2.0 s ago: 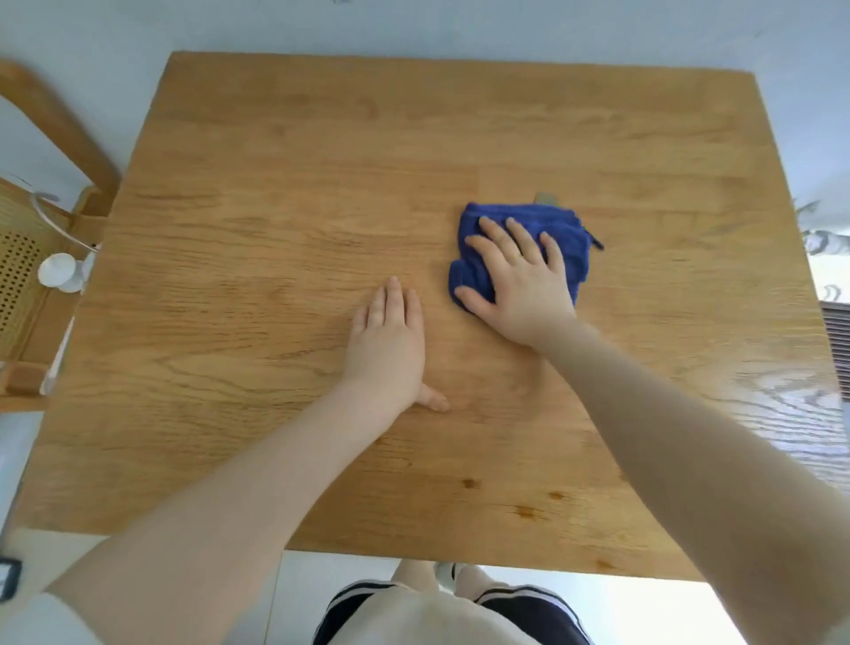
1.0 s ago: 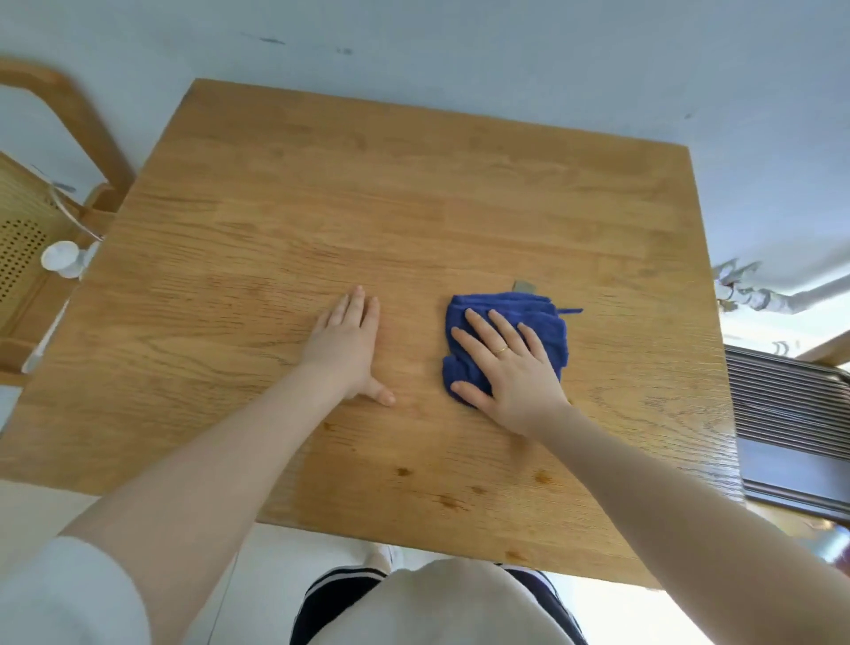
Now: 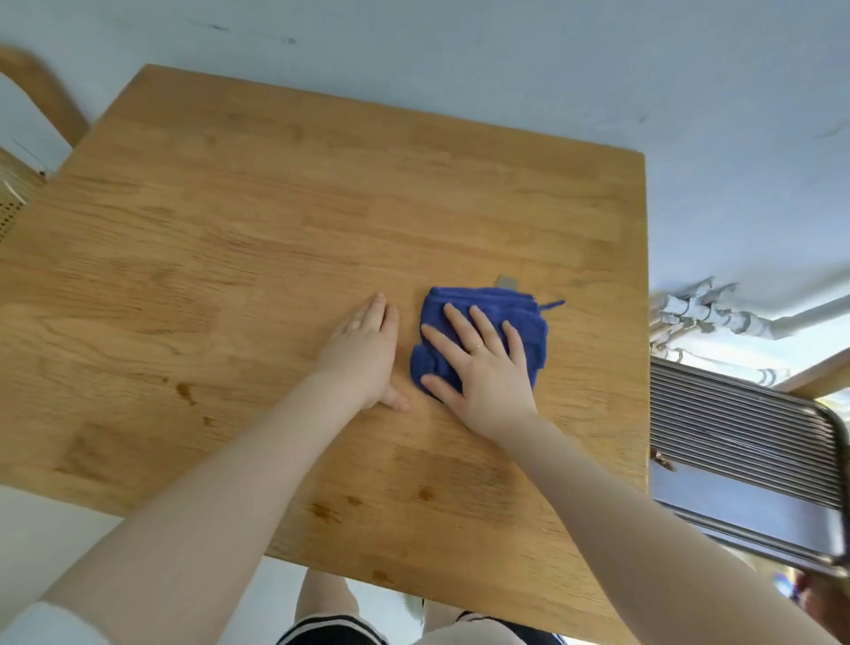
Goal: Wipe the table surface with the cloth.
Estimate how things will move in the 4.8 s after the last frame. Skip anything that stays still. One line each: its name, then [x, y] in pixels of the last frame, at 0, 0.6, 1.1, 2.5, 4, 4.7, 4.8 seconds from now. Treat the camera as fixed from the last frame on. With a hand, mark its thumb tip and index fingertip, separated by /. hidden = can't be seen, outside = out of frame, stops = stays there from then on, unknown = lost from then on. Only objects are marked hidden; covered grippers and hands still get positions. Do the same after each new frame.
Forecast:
blue cloth: [482, 338] [550, 358] [603, 350] [603, 458] [454, 496] [414, 449] [413, 418]
left hand: [412, 405]/[393, 295] [454, 391]/[454, 309] [498, 413]/[476, 312] [465, 513]/[471, 404] [380, 574]/[366, 416] [349, 575]/[317, 419] [317, 564]/[275, 419]
right hand: [423, 370]/[425, 319] [494, 401]/[488, 348] [543, 376]/[552, 327] [541, 479]/[547, 421] [411, 574]/[407, 507] [360, 511]/[363, 450] [350, 461]/[359, 405]

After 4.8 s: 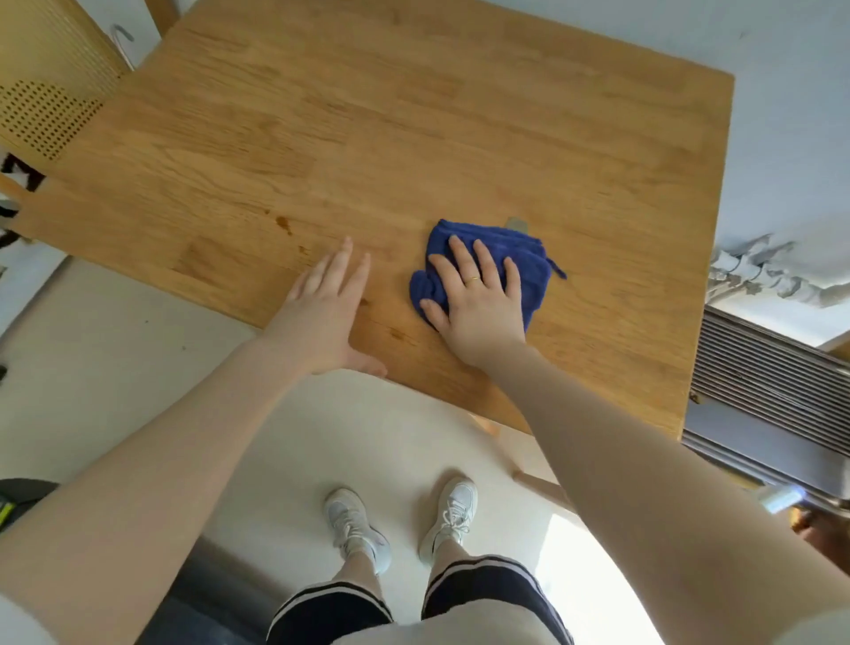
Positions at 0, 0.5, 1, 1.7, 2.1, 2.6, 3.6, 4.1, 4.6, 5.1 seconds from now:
blue cloth: [483, 274] [444, 274] [395, 264] [359, 194] [314, 241] [296, 247] [249, 220] [245, 185] [228, 151] [227, 150]
left hand: [390, 373]/[368, 246] [315, 319]/[256, 211] [316, 316]/[258, 215] [271, 301]/[246, 213] [263, 297]/[205, 200] [243, 290]/[205, 203] [137, 228]/[145, 145] [140, 235]/[146, 150] [139, 234]/[147, 152] [137, 227]/[147, 153]
right hand: [423, 302]/[434, 260] [384, 299]/[398, 258] [341, 293]/[353, 249] [302, 219]/[317, 178] [270, 287]/[269, 252] [251, 295]/[251, 256] [185, 247]/[206, 209] [184, 211]/[212, 165] [170, 175]/[187, 132] [170, 173]/[186, 130]

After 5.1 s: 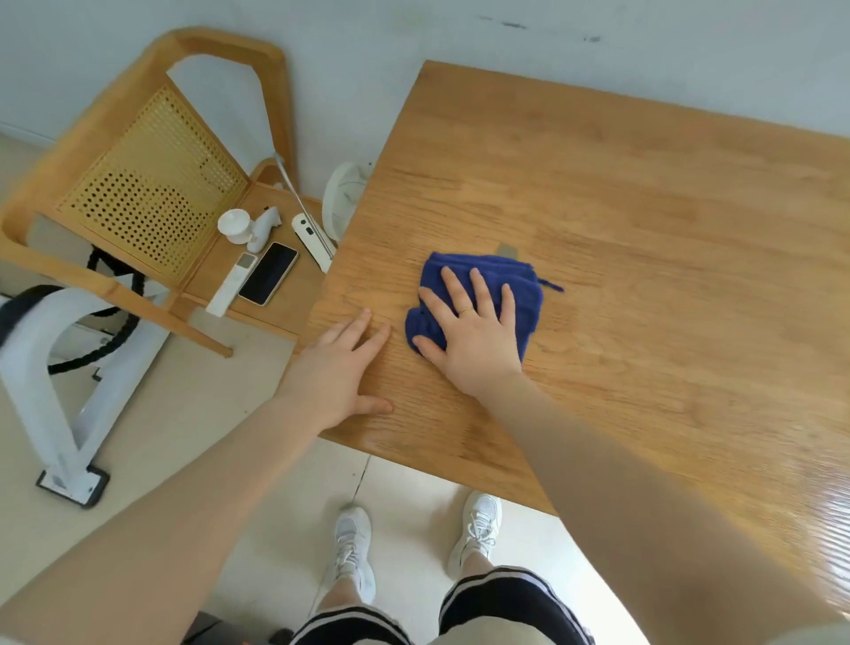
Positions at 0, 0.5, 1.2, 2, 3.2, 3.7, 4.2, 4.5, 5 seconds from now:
blue cloth: [475, 305] [425, 332] [370, 335] [452, 388] [355, 358] [586, 445] outside outside [533, 411]
left hand: [396, 402]/[388, 315] [300, 358]/[327, 298] [281, 348]/[298, 290] [367, 409]/[390, 290] [310, 309]/[338, 271] [511, 393]/[554, 357] [627, 512]/[670, 395] [632, 513]/[671, 396] [422, 398]/[451, 358]
right hand: [417, 335]/[423, 284] [360, 353]/[375, 303] [302, 355]/[332, 307] [390, 410]/[415, 365] [288, 381]/[318, 345] [517, 441]/[547, 406] outside outside [468, 423]/[487, 386]

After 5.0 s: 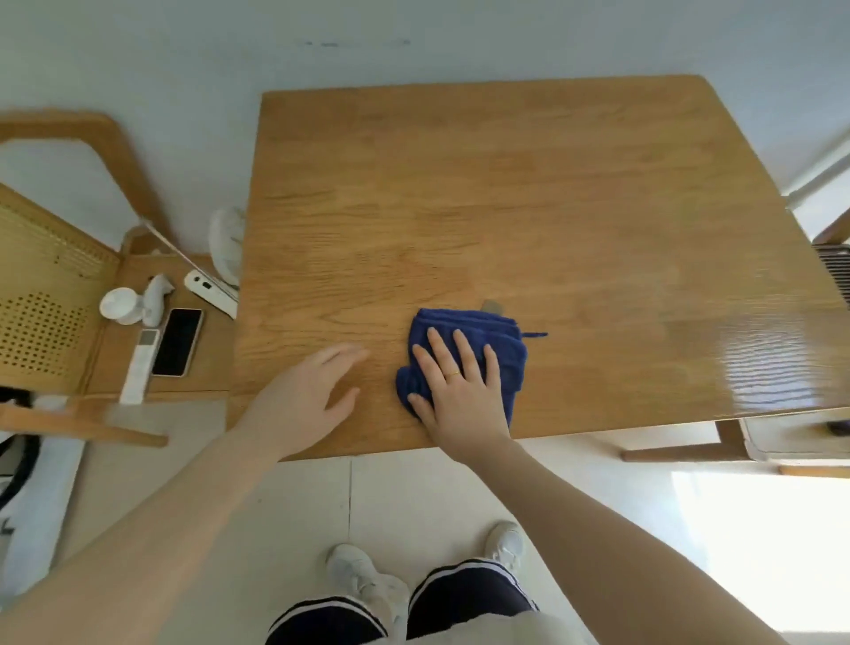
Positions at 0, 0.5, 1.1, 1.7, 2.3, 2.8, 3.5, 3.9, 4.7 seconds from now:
blue cloth: [464, 363] [309, 275] [286, 134] [275, 120] [272, 136] [286, 183] [284, 267] [258, 338] [267, 382]
left hand: [363, 385]/[377, 342] [202, 278]/[218, 248] [189, 150]/[209, 140] [225, 105]/[261, 78] [241, 111]/[278, 94] [245, 130]/[273, 93] [212, 209]/[252, 180] [214, 241]/[268, 219] [212, 271]/[254, 234]
right hand: [413, 394]/[420, 359] [259, 302]/[267, 262] [248, 154]/[255, 138] [245, 150]/[268, 157] [240, 165]/[265, 172] [265, 199]/[279, 152] [262, 284]/[280, 234] [249, 335]/[267, 290] [241, 385]/[278, 344]

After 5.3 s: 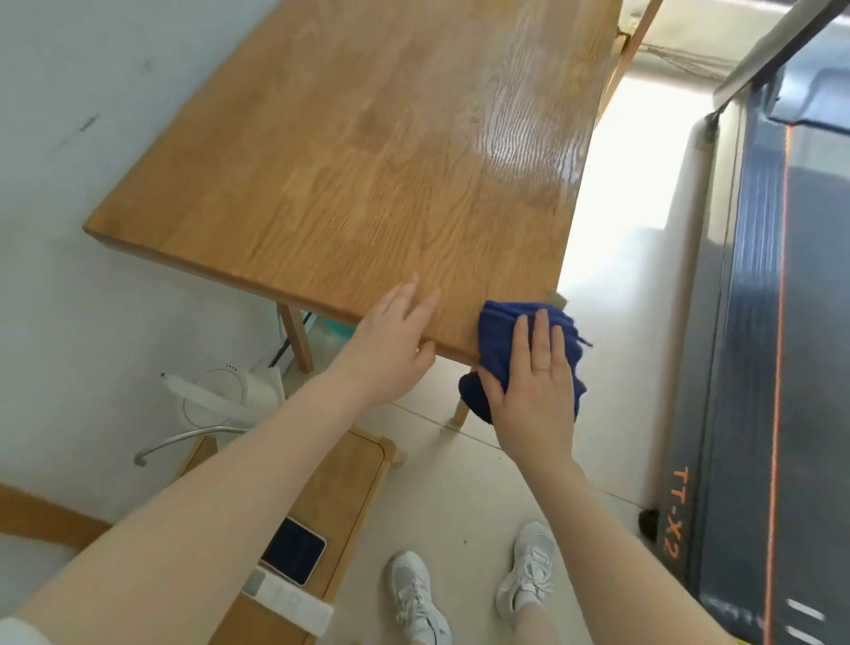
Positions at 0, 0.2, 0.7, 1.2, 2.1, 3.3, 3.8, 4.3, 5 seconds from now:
blue cloth: [525, 356] [518, 331] [528, 317] [539, 295] [570, 169] [590, 64] [598, 38] [602, 18] outside
left hand: [431, 335]/[435, 282] [463, 298]/[455, 257] [497, 270]/[483, 228] [522, 301]/[493, 221] [550, 255]/[496, 230] [601, 94]/[558, 50] [598, 102]/[561, 43] [614, 84]/[577, 32] [592, 12]/outside
right hand: [481, 363]/[519, 320] [508, 312]/[556, 272] [509, 300]/[554, 266] [522, 271]/[556, 249] [548, 152]/[573, 157] [586, 39]/[604, 47] [592, 14]/[610, 25] outside outside

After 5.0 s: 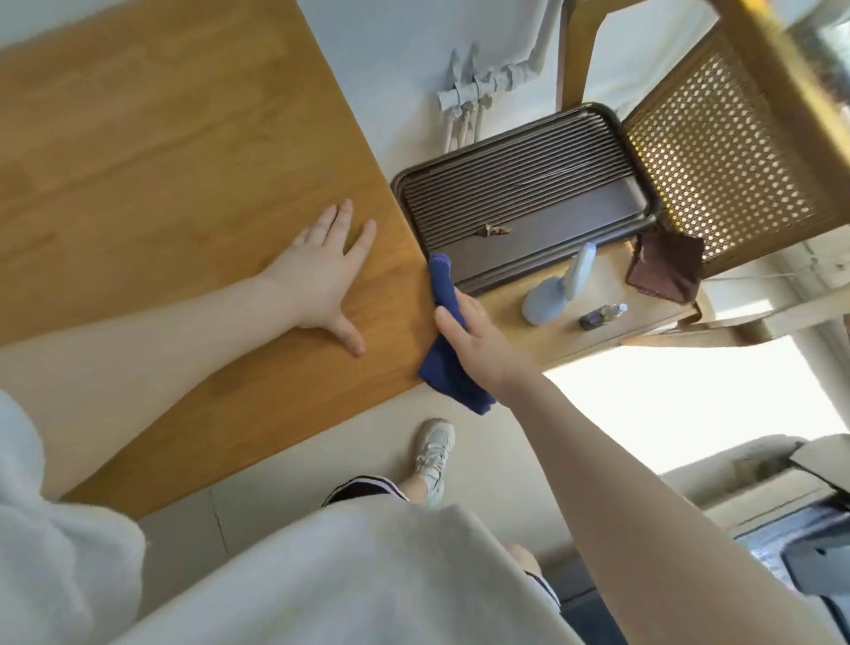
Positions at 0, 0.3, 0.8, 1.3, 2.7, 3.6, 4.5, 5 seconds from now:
blue cloth: [449, 338] [412, 260] [383, 217] [376, 191] [311, 72] outside [339, 112] [404, 236]
left hand: [368, 358]/[369, 215] [367, 354]/[370, 213] [359, 360]/[359, 216] [360, 359]/[348, 210] [303, 110]/[234, 17] [303, 118]/[242, 22] [297, 104]/[214, 22] [376, 290]/[342, 237]
right hand: [432, 303]/[426, 279] [392, 219]/[399, 196] [365, 199]/[373, 155] [363, 181]/[362, 132] [289, 84]/[305, 11] outside [324, 110]/[323, 55] [384, 250]/[387, 183]

